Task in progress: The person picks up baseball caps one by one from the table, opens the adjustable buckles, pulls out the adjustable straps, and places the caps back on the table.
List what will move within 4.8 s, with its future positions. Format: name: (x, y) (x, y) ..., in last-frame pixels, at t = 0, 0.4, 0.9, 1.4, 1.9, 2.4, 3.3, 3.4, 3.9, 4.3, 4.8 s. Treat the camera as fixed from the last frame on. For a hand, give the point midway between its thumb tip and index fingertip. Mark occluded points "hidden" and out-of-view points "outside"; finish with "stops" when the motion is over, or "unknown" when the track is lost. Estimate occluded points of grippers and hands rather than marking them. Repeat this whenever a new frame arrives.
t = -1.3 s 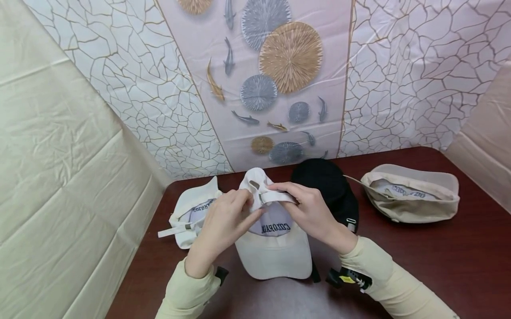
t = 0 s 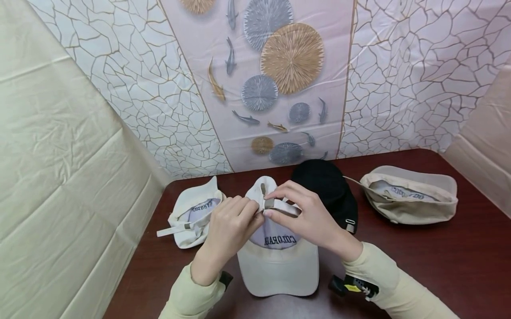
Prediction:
white baseball cap with COLORADO lettering: (277, 243) (277, 245) (279, 250) (278, 252) (278, 259) (279, 264) (281, 264) (280, 263) (277, 253) (257, 193) (250, 214)
left hand: (260, 210) (259, 215) (261, 217) (248, 213) (261, 213) (247, 209) (245, 205) (229, 201) (213, 185) (206, 156) (244, 244)
right hand: (271, 207) (276, 211) (277, 212) (288, 208) (279, 214) (285, 211) (289, 212) (296, 209) (292, 198) (282, 167) (288, 247)

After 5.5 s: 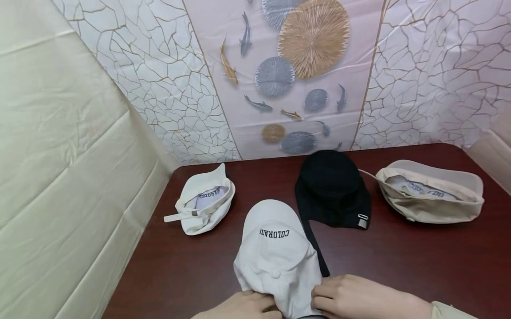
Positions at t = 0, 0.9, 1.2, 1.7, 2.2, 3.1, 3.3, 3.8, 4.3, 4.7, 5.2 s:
white baseball cap with COLORADO lettering: (275, 253) (268, 231) (267, 205) (268, 193) (265, 204) stops
off-white baseball cap with COLORADO lettering: (205, 199) (205, 199) (205, 199) (205, 199) (205, 199) (205, 199) (205, 199) (205, 199) (205, 201) (209, 219) (222, 252)
left hand: outside (277, 297) (277, 262) (277, 244) (271, 225) (176, 208) (176, 207) (203, 207) (213, 215) (218, 235) (228, 272)
right hand: (318, 310) (309, 287) (296, 245) (292, 227) (291, 209) (225, 184) (215, 181) (211, 201) (223, 214) (228, 232) (239, 264)

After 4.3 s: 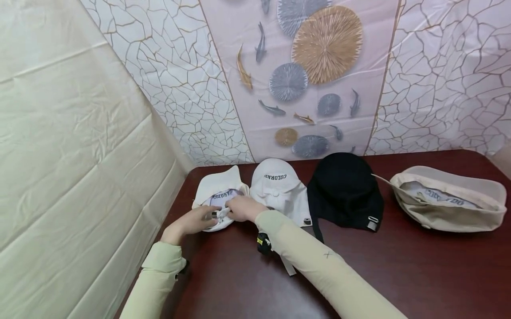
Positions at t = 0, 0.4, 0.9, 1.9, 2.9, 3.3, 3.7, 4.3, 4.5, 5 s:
off-white baseball cap with COLORADO lettering: (220, 198) (222, 213) (233, 242) (243, 238) (259, 232) (260, 238) stops
left hand: (226, 214) (230, 233) (239, 268) (233, 227) (256, 218) (262, 221) (262, 224) stops
right hand: (235, 213) (240, 231) (250, 261) (257, 211) (284, 205) (268, 216) (270, 217) (276, 216) (272, 217) (279, 206)

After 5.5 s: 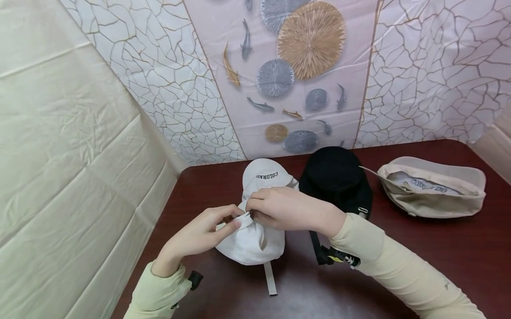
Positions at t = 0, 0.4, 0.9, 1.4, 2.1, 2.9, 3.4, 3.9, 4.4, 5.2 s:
left hand: (249, 221) (249, 224) (248, 229) (250, 228) (250, 231) (252, 233) (253, 236) (252, 246) (252, 241) (252, 245)
right hand: (259, 214) (260, 217) (262, 220) (263, 220) (265, 221) (267, 216) (265, 230) (270, 218) (265, 239) (271, 228)

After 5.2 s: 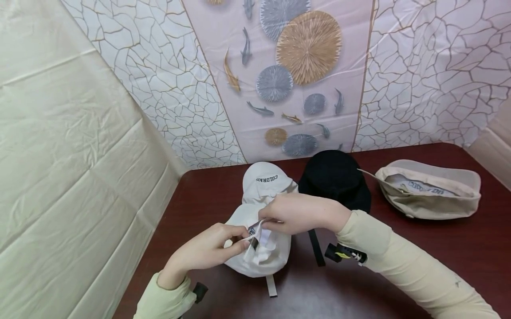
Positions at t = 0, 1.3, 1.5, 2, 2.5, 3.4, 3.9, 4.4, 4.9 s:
off-white baseball cap with COLORADO lettering: (258, 245) (257, 244) (253, 246) (252, 253) (251, 254) (249, 253) (251, 244) (227, 234) (213, 237)
left hand: (252, 245) (254, 254) (258, 268) (271, 304) (261, 302) (255, 284) (217, 249) (196, 236) (180, 222)
right hand: (271, 229) (282, 235) (292, 262) (301, 298) (294, 276) (294, 247) (284, 203) (256, 191) (223, 185)

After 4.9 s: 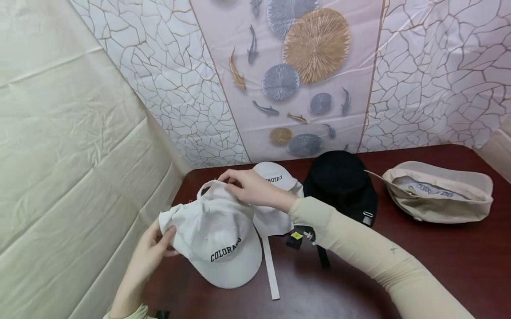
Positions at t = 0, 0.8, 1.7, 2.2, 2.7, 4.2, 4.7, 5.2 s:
white baseball cap with COLORADO lettering: (276, 185) (276, 185) (276, 185) (276, 185) (276, 185) (276, 185) (265, 187) (275, 186)
off-white baseball cap with COLORADO lettering: (217, 237) (229, 272) (228, 273) (226, 278) (204, 271) (218, 237) (218, 215) (211, 206)
left hand: (184, 222) (197, 258) (220, 245) (222, 257) (199, 260) (213, 241) (215, 227) (212, 222)
right hand: (228, 185) (237, 228) (249, 282) (248, 301) (240, 265) (234, 227) (231, 203) (247, 212)

